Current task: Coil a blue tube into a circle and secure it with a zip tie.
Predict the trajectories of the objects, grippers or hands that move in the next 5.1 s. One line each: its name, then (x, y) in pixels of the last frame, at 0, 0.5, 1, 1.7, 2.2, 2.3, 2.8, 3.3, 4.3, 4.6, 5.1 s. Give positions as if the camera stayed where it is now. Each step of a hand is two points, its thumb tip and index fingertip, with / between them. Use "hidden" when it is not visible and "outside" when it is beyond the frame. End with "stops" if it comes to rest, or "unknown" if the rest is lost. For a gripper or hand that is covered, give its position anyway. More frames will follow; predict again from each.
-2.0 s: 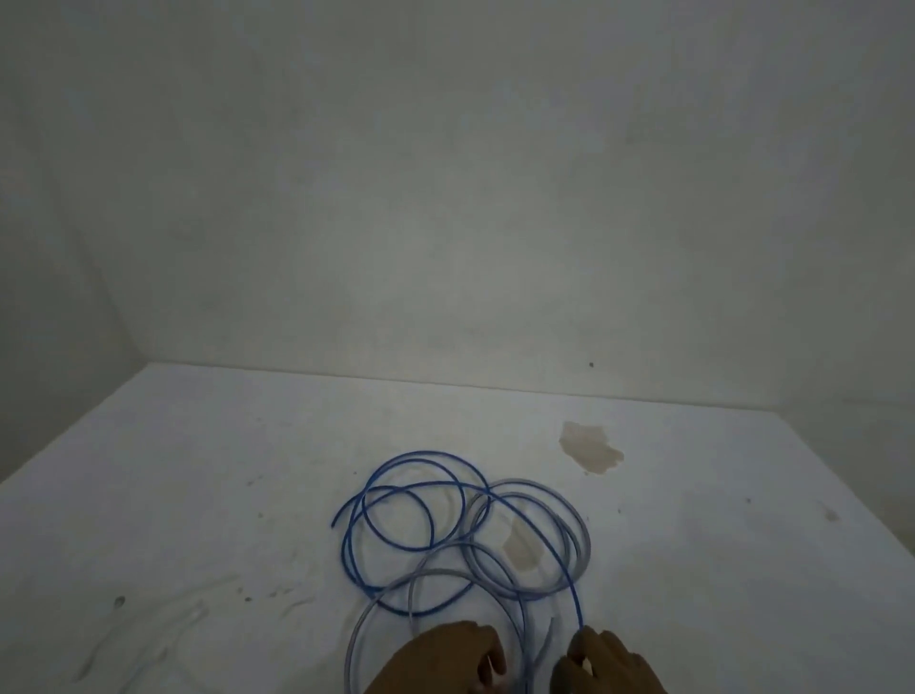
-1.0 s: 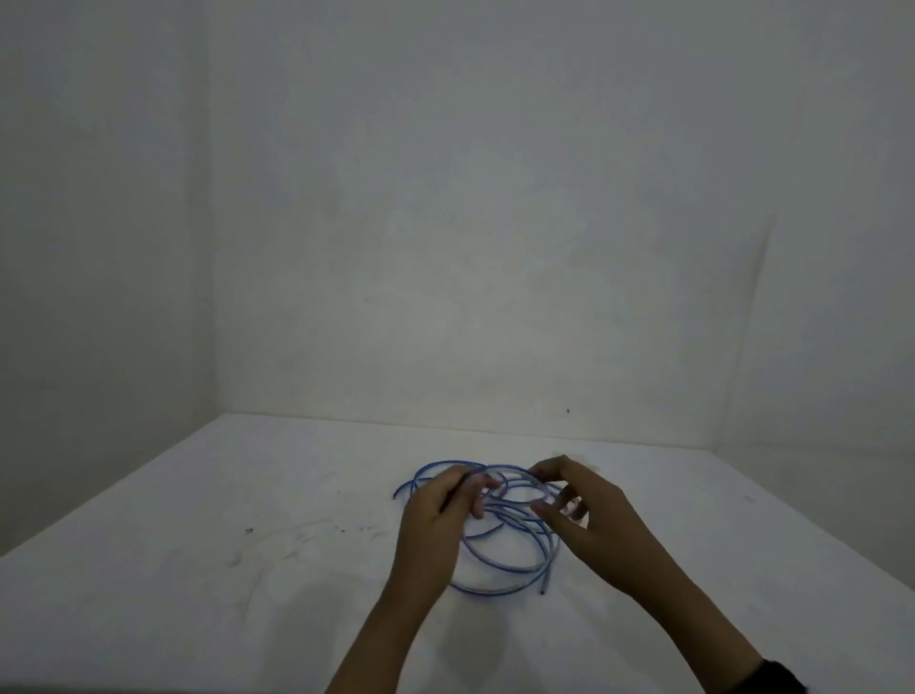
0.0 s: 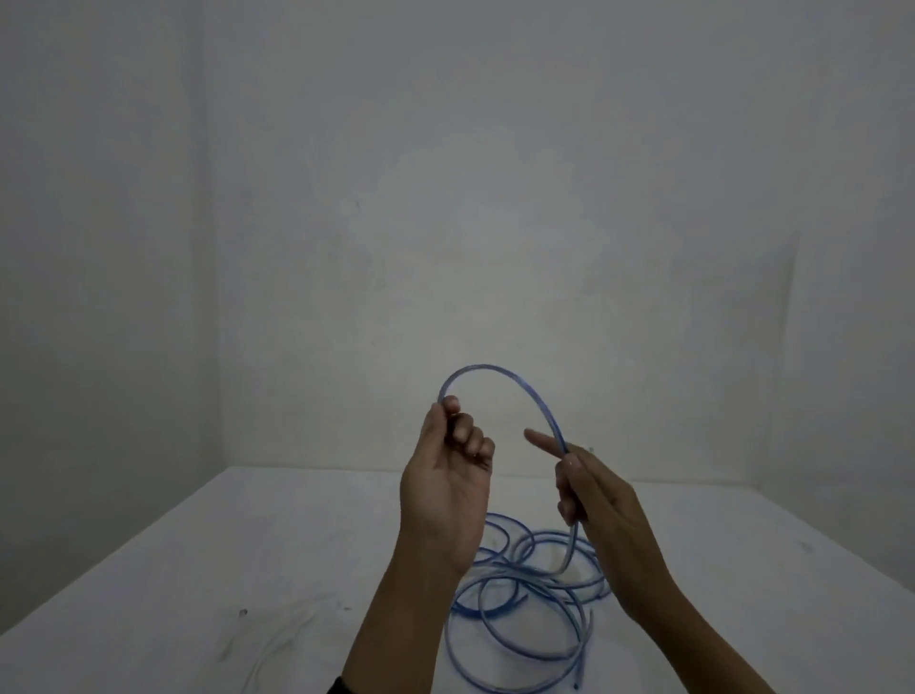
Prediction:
translucent blue tube: (550, 522) (566, 516) (553, 504) (528, 489) (515, 544) (513, 546) (509, 528) (517, 470) (485, 410) (516, 451) (510, 434)
left hand: (441, 404)/(461, 404) (496, 444)/(503, 435) (486, 451)/(487, 444) (537, 475)/(524, 473) (517, 447)/(520, 468) (510, 454)/(515, 480) (479, 452)/(490, 476) (498, 370)/(518, 394) (422, 337)/(444, 355) (418, 341)/(430, 357) (395, 336)/(409, 344)
right hand: (566, 452)/(532, 432) (567, 431)/(558, 431) (568, 462)/(545, 441) (560, 452)/(532, 438) (529, 464)/(523, 494) (526, 463)/(517, 490) (544, 461)/(539, 484) (524, 366)/(523, 394) (551, 337)/(537, 336) (548, 380)/(536, 386) (509, 491)/(515, 492)

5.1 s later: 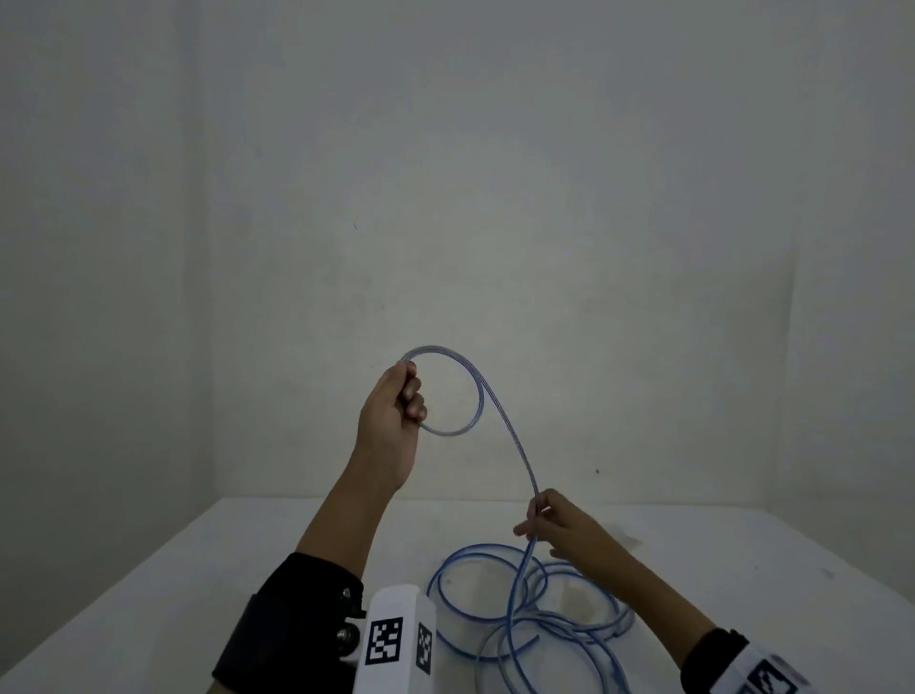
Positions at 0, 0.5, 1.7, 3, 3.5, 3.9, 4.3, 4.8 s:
translucent blue tube: (522, 465) (524, 518) (536, 533) (547, 505) (558, 510) (558, 537) (520, 528) (512, 515)
left hand: (401, 365)/(415, 374) (409, 404)/(427, 408) (451, 449)/(462, 454) (544, 491)/(551, 493) (542, 477)/(563, 520) (531, 488)/(528, 515) (501, 463)/(495, 490) (477, 453)/(473, 477)
right hand: (521, 525)/(527, 525) (507, 600)/(506, 583) (523, 604)/(507, 583) (546, 471)/(540, 468) (555, 464)/(559, 468) (598, 474)/(593, 472) (560, 524)/(554, 514) (564, 513)/(544, 504)

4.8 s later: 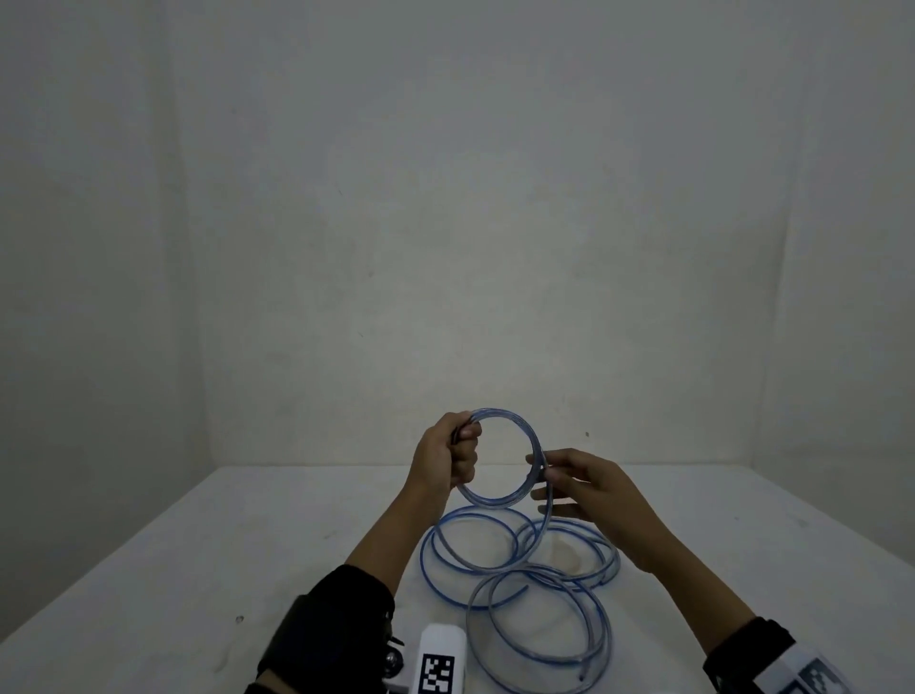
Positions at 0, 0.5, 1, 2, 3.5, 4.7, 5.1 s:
translucent blue tube: (500, 472) (507, 462) (520, 457) (559, 442) (448, 607) (267, 586) (275, 594)
white zip tie: hidden hidden hidden hidden hidden (303, 638) (334, 645)
left hand: (465, 414)/(461, 437) (466, 416)/(468, 435) (481, 418)/(487, 439) (492, 437)/(481, 407) (416, 545)/(414, 577) (253, 526)/(258, 555) (266, 530)/(269, 561)
right hand: (551, 470)/(531, 462) (552, 458)/(543, 443) (567, 439)/(546, 439) (608, 431)/(591, 431) (444, 547)/(420, 525) (318, 646)/(295, 624) (338, 651)/(335, 643)

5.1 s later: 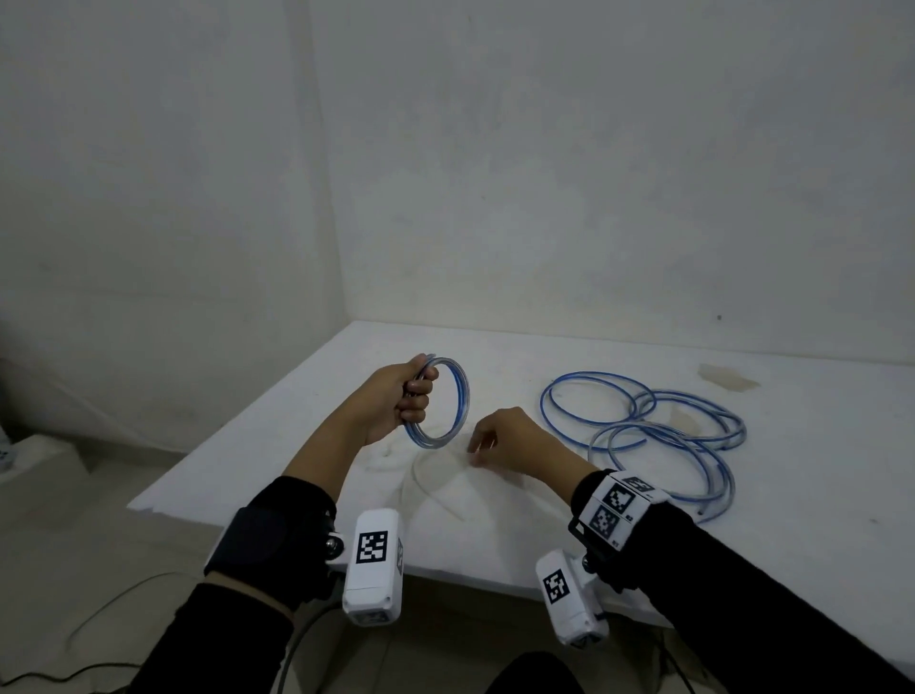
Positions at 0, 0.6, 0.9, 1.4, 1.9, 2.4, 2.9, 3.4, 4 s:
translucent blue tube: (435, 402) (510, 397) (558, 391) (585, 390) (587, 383) (608, 409) (616, 413) stops
white zip tie: (472, 455) (575, 368) (614, 355) (616, 364) (603, 361) (613, 368) (620, 370) (616, 366) (614, 360)
left hand: (424, 353)/(430, 376) (493, 362)/(507, 377) (547, 355)/(557, 376) (570, 352)/(583, 374) (578, 352)/(594, 368) (604, 368)/(623, 394) (611, 359)/(622, 377) (609, 357)/(604, 323) (600, 360)/(605, 339)
right hand: (475, 459)/(472, 454) (580, 367)/(572, 368) (612, 356)/(585, 367) (603, 370)/(589, 366) (597, 373)/(590, 360) (611, 381)/(617, 373) (628, 370)/(628, 372) (624, 368)/(621, 367) (633, 352)/(630, 350)

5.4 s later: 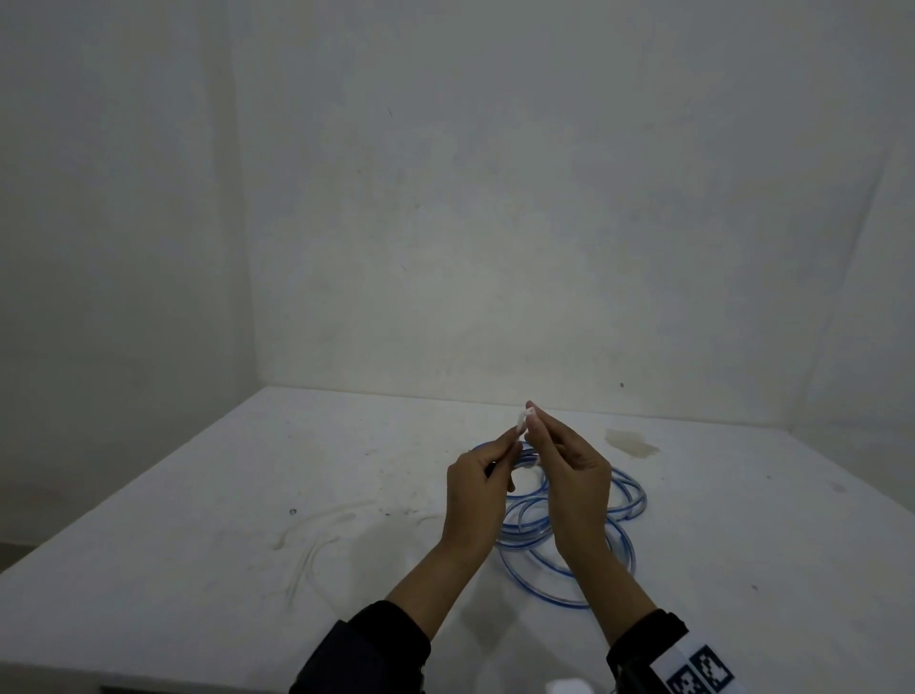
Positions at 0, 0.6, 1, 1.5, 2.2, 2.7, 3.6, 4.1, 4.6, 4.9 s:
translucent blue tube: (523, 501) (523, 495) (524, 498) (535, 505) (563, 531) (561, 532) (558, 541) (575, 538) (572, 532) (580, 535)
white zip tie: (523, 424) (524, 434) (523, 435) (539, 457) (556, 450) (555, 456) (553, 459) (561, 444) (559, 442) (572, 445)
left hand: (514, 445)/(520, 417) (517, 446)/(526, 424) (520, 446)/(537, 440) (528, 444)/(544, 435) (543, 449)/(553, 436) (544, 452)/(555, 448) (551, 457)/(558, 454) (562, 465)/(575, 470) (556, 457)/(571, 462) (568, 459)/(581, 466)
right hand: (535, 426)/(537, 405) (532, 423)/(530, 410) (525, 428)/(531, 441) (537, 430)/(538, 425) (576, 409)/(559, 409) (552, 417)/(553, 418) (558, 417)/(551, 419) (561, 388)/(555, 393) (547, 402)/(535, 408) (558, 404)/(548, 408)

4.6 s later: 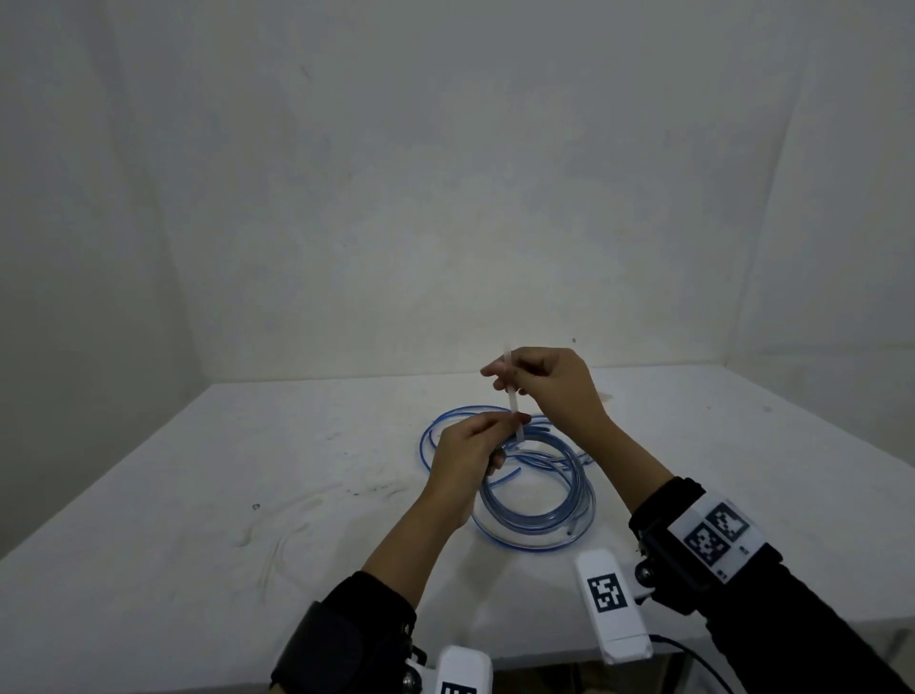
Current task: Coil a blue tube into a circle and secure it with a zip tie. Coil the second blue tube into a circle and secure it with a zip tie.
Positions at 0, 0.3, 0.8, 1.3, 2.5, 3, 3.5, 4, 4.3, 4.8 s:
translucent blue tube: (533, 482) (541, 484) (519, 466) (493, 462) (560, 368) (552, 375) stops
white zip tie: (513, 399) (526, 401) (544, 393) (561, 467) hidden hidden (560, 388) stops
translucent blue tube: (535, 512) (535, 512) (535, 512) (535, 512) (535, 512) (535, 512) (535, 512) (523, 503) (536, 490) (544, 428)
left hand: (512, 415)/(527, 417) (524, 415)/(537, 420) (503, 427)/(511, 420) (518, 407)/(520, 419) (528, 413)/(514, 403) (527, 411)/(514, 410) (517, 408)/(518, 409) (486, 462)/(477, 455) (488, 483)/(489, 472) (503, 385)/(523, 375)
right hand: (499, 363)/(488, 370) (510, 363)/(501, 368) (546, 356)/(537, 356) (533, 453)/(525, 445) (559, 370)/(580, 376) (557, 376)/(558, 374) (548, 403)/(549, 406) (541, 522)/(544, 513) (573, 524)/(573, 513) (596, 395)/(596, 392)

